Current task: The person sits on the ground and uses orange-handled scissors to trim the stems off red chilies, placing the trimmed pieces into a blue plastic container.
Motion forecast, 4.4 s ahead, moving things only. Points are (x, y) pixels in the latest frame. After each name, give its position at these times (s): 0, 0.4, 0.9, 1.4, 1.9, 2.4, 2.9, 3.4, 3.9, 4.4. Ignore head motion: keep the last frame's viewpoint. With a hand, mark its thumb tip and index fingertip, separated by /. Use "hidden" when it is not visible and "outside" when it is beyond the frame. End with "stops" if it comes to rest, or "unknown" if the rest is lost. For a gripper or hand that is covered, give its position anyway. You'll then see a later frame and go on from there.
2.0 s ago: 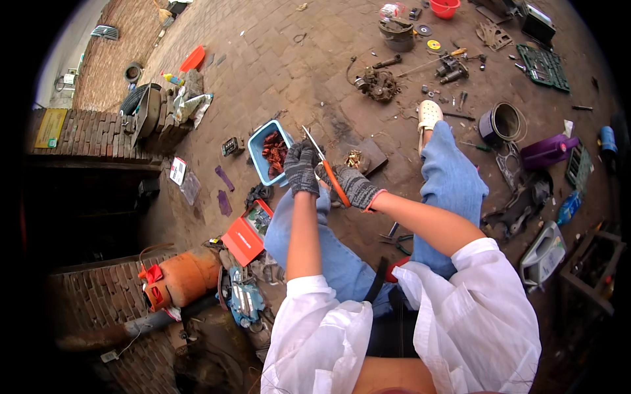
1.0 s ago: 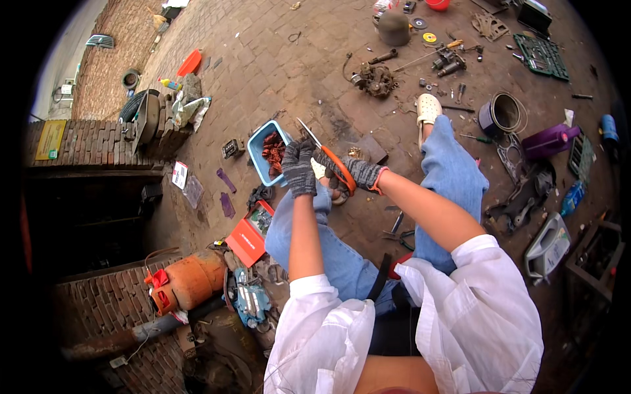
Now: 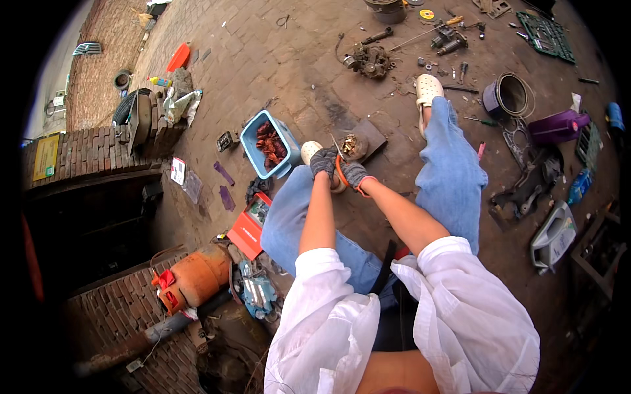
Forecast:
orange-handled scissors: (339, 158) (344, 159) (351, 137) (351, 125) (341, 131) (343, 132) (363, 125) (364, 117) (357, 123) (363, 120)
small dark metal part with copper wire: hidden (333, 159) (329, 153) (331, 147) (325, 156) (317, 154) (333, 147) (339, 146) (332, 154) (334, 151)
left hand: (330, 153)/(329, 154) (329, 153)/(330, 154) (327, 154)/(327, 149) (320, 158)/(316, 154) (317, 155)/(319, 150) (322, 156)/(322, 151) (339, 160)/(336, 148) (318, 146)/(331, 148) (322, 155)/(329, 153) (328, 152)/(329, 152)
right hand: (330, 163)/(336, 168) (334, 168)/(338, 171) (340, 143)/(345, 144) (331, 144)/(337, 141) (323, 148)/(333, 144) (329, 146)/(338, 139) (341, 136)/(348, 135) (337, 135)/(347, 130) (339, 139)/(349, 133) (341, 138)/(353, 135)

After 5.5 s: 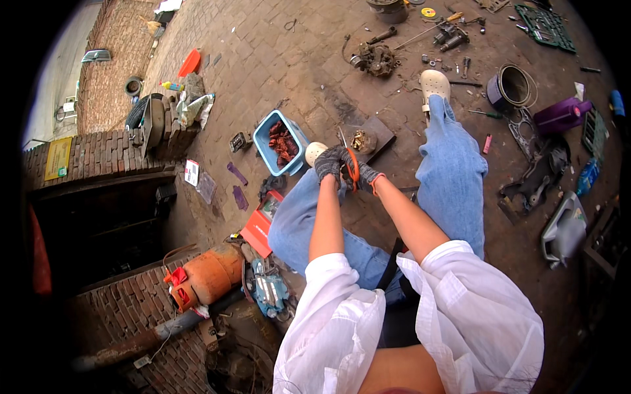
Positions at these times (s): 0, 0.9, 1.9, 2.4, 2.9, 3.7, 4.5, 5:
orange-handled scissors: (349, 156) (356, 157) (369, 138) (379, 133) (375, 135) (350, 155) (359, 149) (359, 154)
small dark metal part with copper wire: (342, 155) (350, 157) (351, 152) (357, 143) (347, 149) (340, 147) (349, 148) (351, 150)
right hand: (343, 161)/(344, 171) (346, 159)/(346, 168) (360, 137)/(358, 141) (356, 142)/(358, 141) (362, 134)/(360, 143) (347, 152)/(344, 163) (354, 143)/(349, 156) (354, 151)/(352, 164)

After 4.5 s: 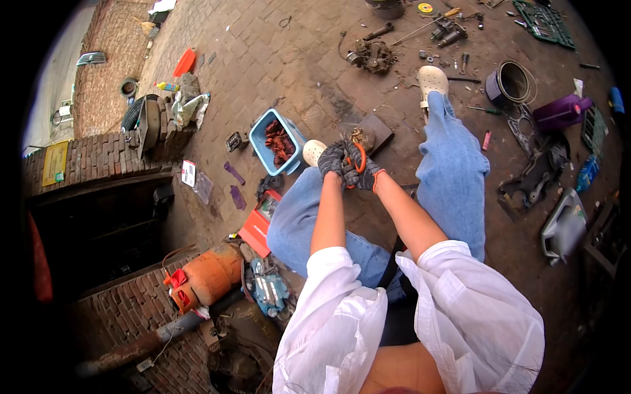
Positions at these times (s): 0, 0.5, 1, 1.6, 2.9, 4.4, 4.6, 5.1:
orange-handled scissors: (355, 148) (356, 153) (367, 138) (369, 133) (353, 156) (351, 152) (356, 150) (350, 153)
small dark metal part with copper wire: (345, 147) (347, 149) (350, 145) (356, 144) (346, 154) (340, 160) stops
left hand: (341, 149)/(342, 143) (342, 147)/(342, 142) (338, 150)/(340, 146) (328, 145)/(327, 139) (343, 150)/(342, 146) (330, 145)/(328, 142) (339, 141)/(338, 136) (337, 147)/(336, 141)
right hand: (350, 142)/(345, 155) (350, 150)/(348, 163) (355, 137)/(354, 148) (356, 136)/(355, 145) (349, 151)/(349, 164) (346, 152)/(346, 163) (351, 153)/(350, 164) (348, 156)/(349, 167)

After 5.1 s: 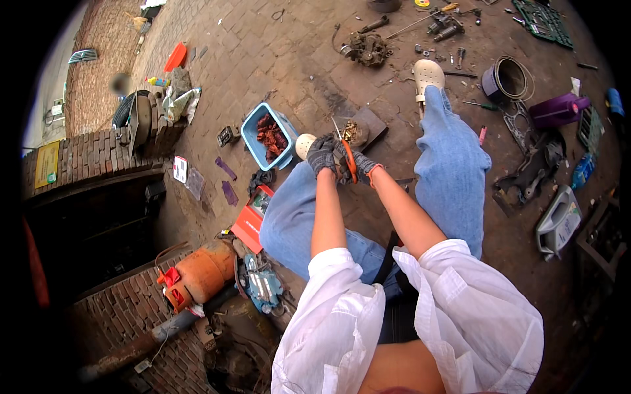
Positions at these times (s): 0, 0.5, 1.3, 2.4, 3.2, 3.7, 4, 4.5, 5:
orange-handled scissors: (345, 147) (346, 146) (346, 144) (340, 146) (372, 120) (388, 129) (410, 116) (391, 129) (392, 127)
small dark metal part with copper wire: (336, 151) (337, 150) (339, 144) (331, 155) (339, 157) (341, 158) (376, 141) (337, 149) (336, 155)
left hand: (332, 140)/(331, 134) (332, 142)/(331, 135) (337, 140)/(335, 134) (324, 142)/(322, 139) (339, 171)/(326, 153) (342, 170)/(334, 153) (313, 166)/(319, 150) (350, 160)/(346, 146) (335, 168)/(335, 159)
right hand: (342, 149)/(344, 161) (341, 149)/(340, 160) (339, 157)/(341, 157) (342, 145)/(340, 154) (359, 159)/(345, 136) (362, 148)/(361, 138) (376, 129)/(384, 126) (362, 150)/(365, 136) (366, 156)/(358, 137)

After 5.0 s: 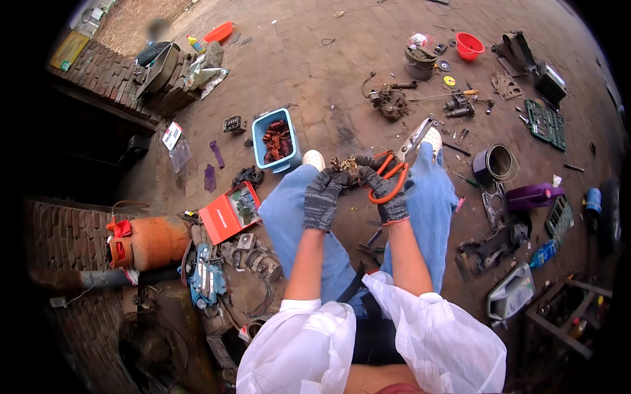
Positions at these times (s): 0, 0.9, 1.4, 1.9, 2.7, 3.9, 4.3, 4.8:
orange-handled scissors: (397, 163) (392, 158) (388, 161) (382, 166) (381, 159) (338, 173) stops
small dark metal part with copper wire: (345, 168) (355, 178) (349, 174) (349, 174) (347, 166) (338, 165) stops
left hand: (343, 177)/(344, 171) (349, 187)/(352, 183) (344, 179)/(345, 175) (343, 183)/(344, 177) (340, 172)/(341, 167) (339, 157)/(340, 158) (338, 156)/(341, 158) (342, 156)/(345, 160)
right hand: (368, 179)/(367, 162) (361, 177)/(369, 157) (359, 173)/(370, 164) (356, 174)/(363, 164) (359, 165)/(363, 159) (334, 183)/(344, 177) (337, 179)/(346, 174) (337, 175)/(342, 173)

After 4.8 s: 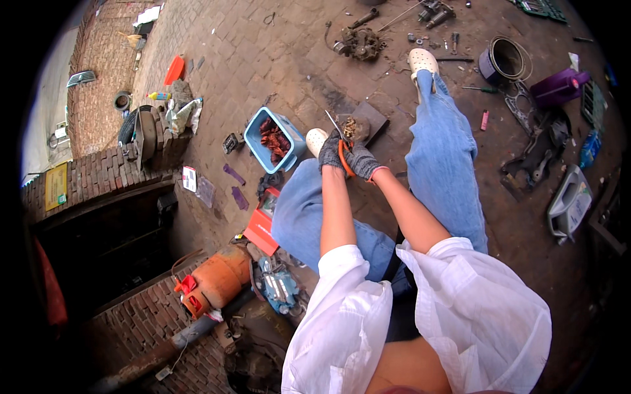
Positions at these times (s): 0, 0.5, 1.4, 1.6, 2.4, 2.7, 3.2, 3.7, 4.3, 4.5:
orange-handled scissors: (341, 143) (339, 148) (342, 146) (341, 149) (339, 155) (342, 150) (344, 146) (344, 145) (348, 135) (350, 131)
small dark metal part with copper wire: (337, 138) (333, 143) (335, 143) (333, 143) (319, 135) (327, 135) (334, 137) (336, 137) (329, 138) (335, 138)
left hand: (334, 130)/(340, 131) (333, 136)/(337, 141) (336, 134)/(339, 136) (332, 137)/(333, 137) (321, 134)/(324, 136) (325, 137)/(327, 139) (330, 134)/(334, 141) (334, 138)/(335, 137) (327, 142)/(328, 145) (330, 141)/(330, 140)
right hand: (340, 151)/(345, 144) (336, 155)/(337, 153) (343, 149)/(343, 145) (342, 151)/(344, 147) (346, 164)/(345, 163) (344, 164)/(342, 168) (342, 149)/(339, 156) (342, 145)/(339, 154) (345, 136)/(344, 148) (344, 131)/(344, 141)

